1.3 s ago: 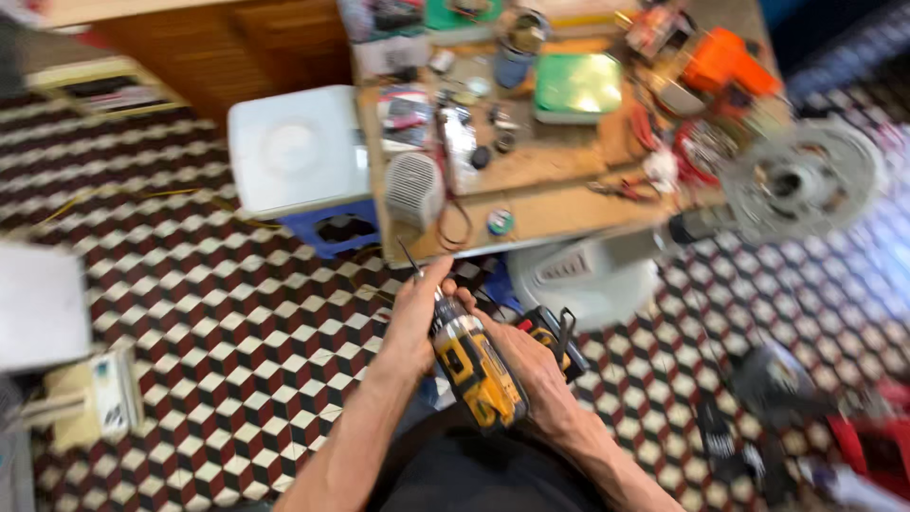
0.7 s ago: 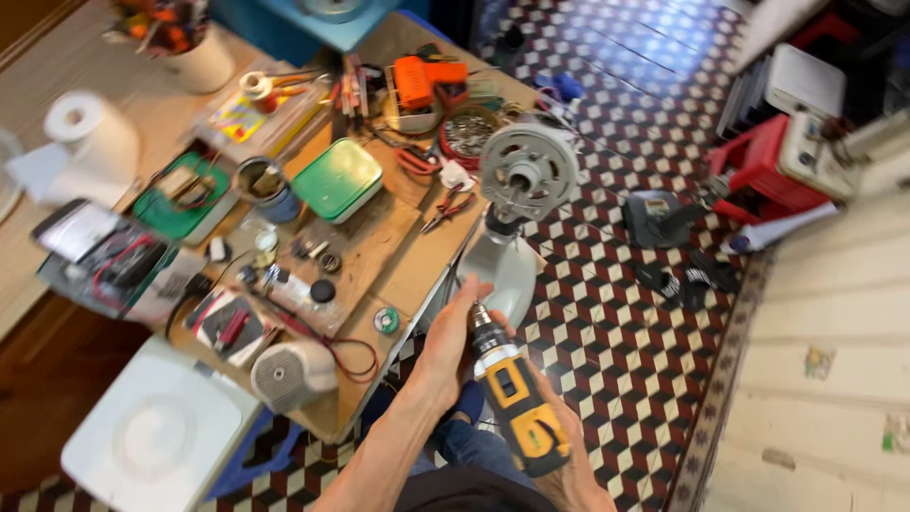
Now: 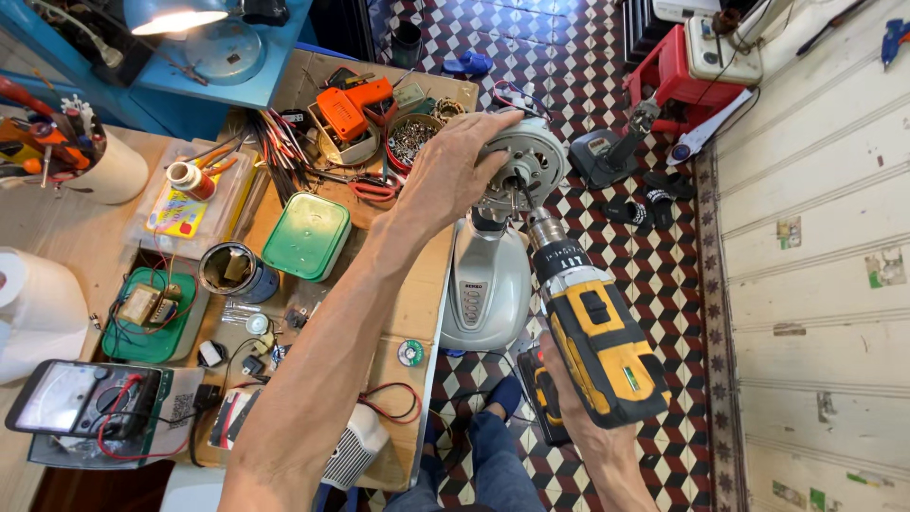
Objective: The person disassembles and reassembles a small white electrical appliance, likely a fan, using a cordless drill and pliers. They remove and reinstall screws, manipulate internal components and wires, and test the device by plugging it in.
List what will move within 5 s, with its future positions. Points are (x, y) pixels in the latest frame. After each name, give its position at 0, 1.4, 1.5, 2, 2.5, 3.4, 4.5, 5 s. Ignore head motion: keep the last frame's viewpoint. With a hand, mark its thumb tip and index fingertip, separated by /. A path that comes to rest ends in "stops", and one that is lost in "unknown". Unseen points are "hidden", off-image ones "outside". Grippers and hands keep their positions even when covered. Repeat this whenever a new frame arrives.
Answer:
yellow and black cordless drill: (590, 330) (550, 311) (552, 311) (556, 303) (545, 303) (558, 317) (566, 300) (581, 303)
left hand: (507, 160)/(515, 110) (505, 156)/(515, 118) (507, 155)/(517, 117) (505, 154)/(516, 117) (504, 160)/(518, 127) (512, 147)/(510, 106) stops
right hand: (548, 351)/(560, 334) (512, 345)/(516, 329) (516, 345)/(514, 321) (519, 342)/(528, 331) (510, 327)/(552, 276) (522, 350)/(582, 286) (530, 332)/(547, 310) (532, 309)/(532, 306)

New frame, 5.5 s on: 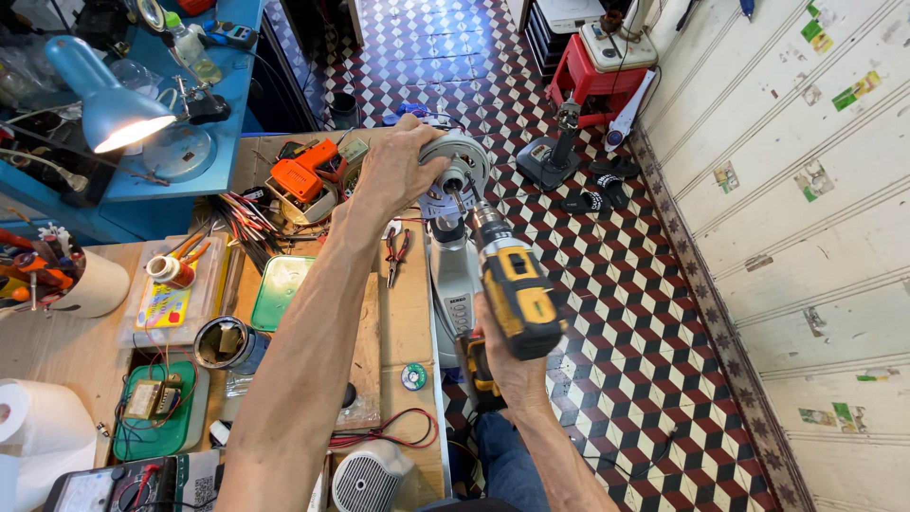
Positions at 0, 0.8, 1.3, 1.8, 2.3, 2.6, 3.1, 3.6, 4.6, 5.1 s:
yellow and black cordless drill: (515, 287) (527, 289) (506, 295) (513, 307) (529, 304) stops
white table fan without blades: (448, 228) (450, 229) (437, 239) (428, 243) stops
right hand: (479, 307)/(480, 309) (490, 307)/(504, 276) (493, 331)/(514, 274) (493, 338)/(499, 329) (511, 335)/(501, 324) (501, 334)/(498, 324) (511, 333)/(502, 323) (515, 336)/(503, 323) (514, 334)/(503, 322) (498, 333)/(500, 326)

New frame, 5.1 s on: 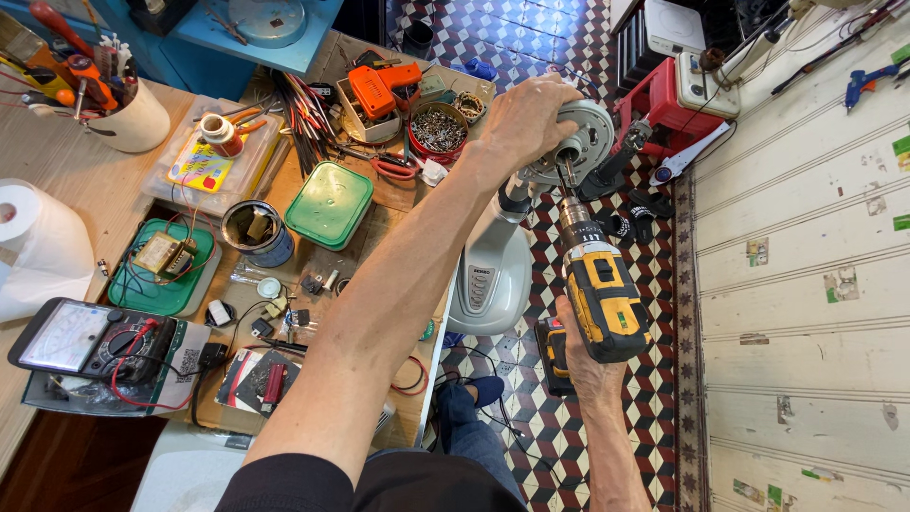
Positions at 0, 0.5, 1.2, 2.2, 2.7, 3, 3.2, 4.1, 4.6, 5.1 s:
yellow and black cordless drill: (600, 289) (599, 289) (578, 292) (573, 303) (575, 278) (573, 277) (576, 279) (576, 279) (577, 273) (566, 278)
left hand: (574, 127)/(577, 106) (574, 125)/(577, 105) (569, 131)/(579, 111) (557, 135)/(567, 90) (536, 153)/(527, 133) (538, 148)/(527, 132) (538, 148)/(527, 134) (536, 146)/(525, 129) (534, 146)/(526, 136) (530, 159)/(529, 112)
right hand: (558, 309)/(563, 303) (563, 306)/(563, 294) (550, 311)/(567, 291) (549, 323)/(572, 286) (549, 301)/(574, 268) (546, 301)/(576, 264) (547, 301)/(572, 265) (545, 301)/(580, 260) stops

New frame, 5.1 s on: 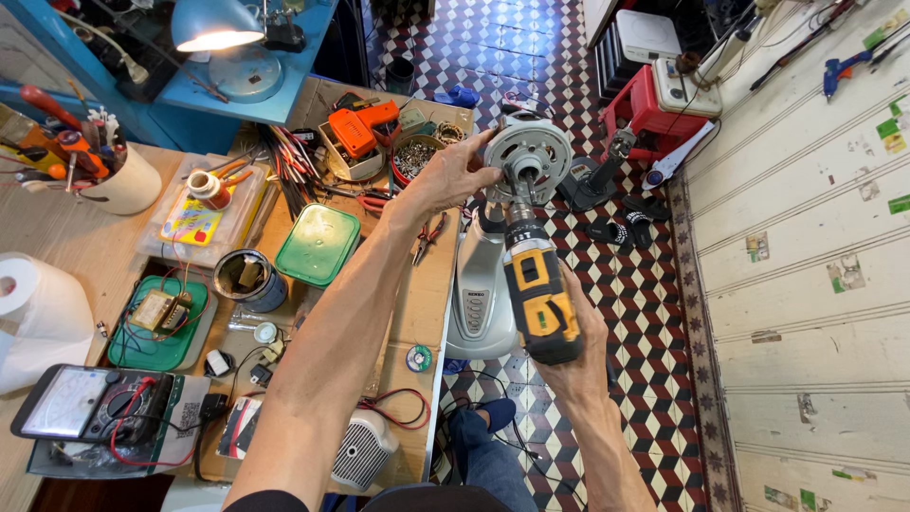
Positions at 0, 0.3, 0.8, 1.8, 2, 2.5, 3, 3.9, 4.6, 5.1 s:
yellow and black cordless drill: (537, 287) (530, 284) (522, 354) (429, 264) (425, 257) (416, 249) (418, 260) (410, 251) stops
red-handled needle-nose pliers: (428, 238) (428, 238) (428, 238) (428, 238) (428, 238) (428, 238) (428, 238) (419, 210) (564, 290) (596, 180)
left hand: (497, 172)/(492, 126) (497, 166)/(504, 149) (466, 181)/(462, 160) (370, 351)/(366, 351) (376, 351)/(371, 351) (362, 322)/(353, 327) (361, 314)/(359, 321) (394, 328)/(397, 326) (473, 272)/(457, 250) (577, 196)/(564, 187)
right hand: (517, 321)/(550, 262) (528, 308)/(556, 241) (530, 376)/(539, 326) (429, 278)/(426, 278) (424, 273)/(424, 275) (432, 285)/(431, 272) (421, 299)/(434, 291) (419, 212)/(422, 193) (546, 254)/(534, 266) (579, 194)/(574, 196)

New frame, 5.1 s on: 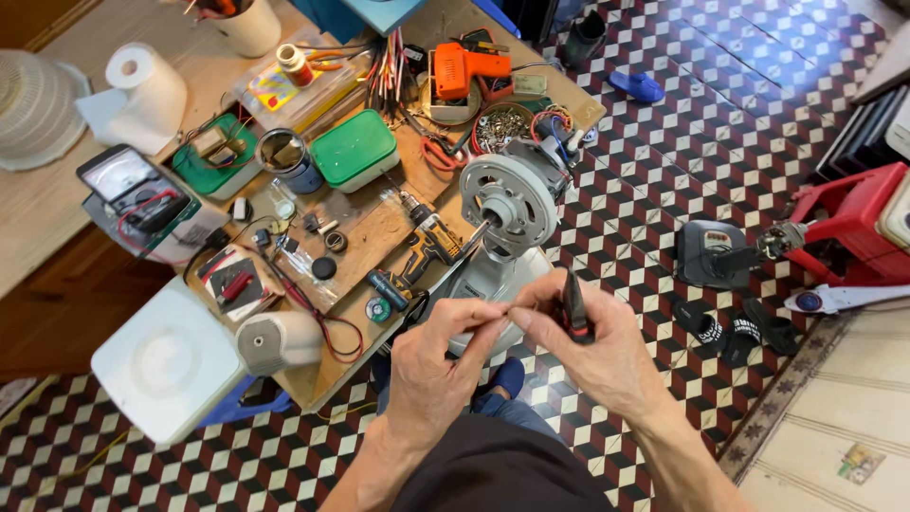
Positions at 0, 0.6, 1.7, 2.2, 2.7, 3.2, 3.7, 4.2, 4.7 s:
red-handled needle-nose pliers: (576, 309) (522, 229) (490, 210) (448, 262) (461, 233) (526, 352) (469, 262) (479, 254) (494, 260)
left hand: (504, 322)/(489, 302) (475, 240)/(468, 218) (466, 236)/(467, 217) (443, 271)/(440, 244) (457, 251)/(450, 238) stops
right hand: (521, 318)/(522, 313) (493, 218)/(501, 216) (472, 212)/(488, 214) (448, 266)/(455, 247) (448, 237)/(461, 238) (486, 375)/(501, 350) (467, 287)/(470, 232) (475, 275)/(477, 224) (486, 283)/(498, 217)

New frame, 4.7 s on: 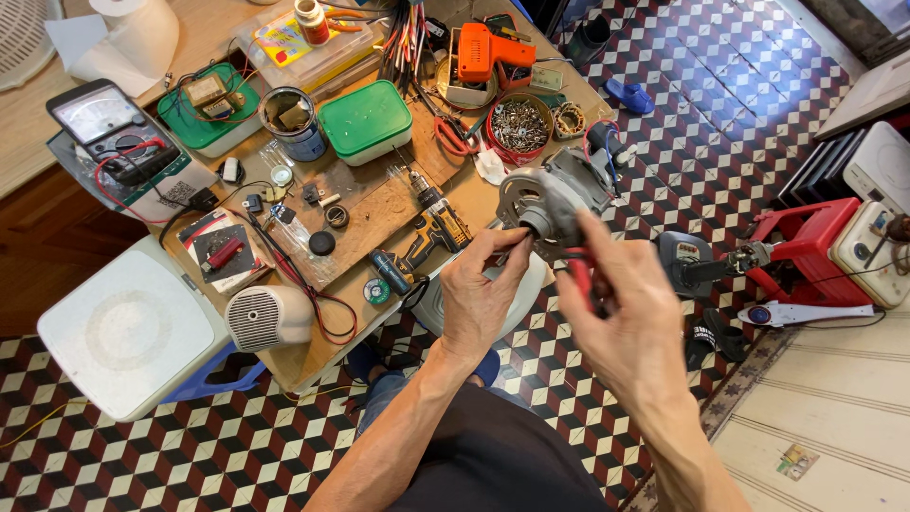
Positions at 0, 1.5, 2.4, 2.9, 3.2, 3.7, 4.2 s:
red-handled needle-nose pliers: (577, 256) (544, 257) (567, 254) (597, 241) (583, 250) (547, 258) (604, 247)
left hand: (527, 244)/(520, 232) (524, 257)/(520, 233) (522, 257)/(519, 236) (499, 240)/(522, 239) (506, 245)/(521, 233) (517, 253)/(519, 230) (510, 248)/(517, 233)
right hand: (566, 279)/(590, 212) (545, 284)/(554, 234) (559, 280)/(573, 223) (588, 265)/(610, 209) (572, 272)/(590, 216) (553, 284)/(552, 232) (596, 271)/(618, 214)

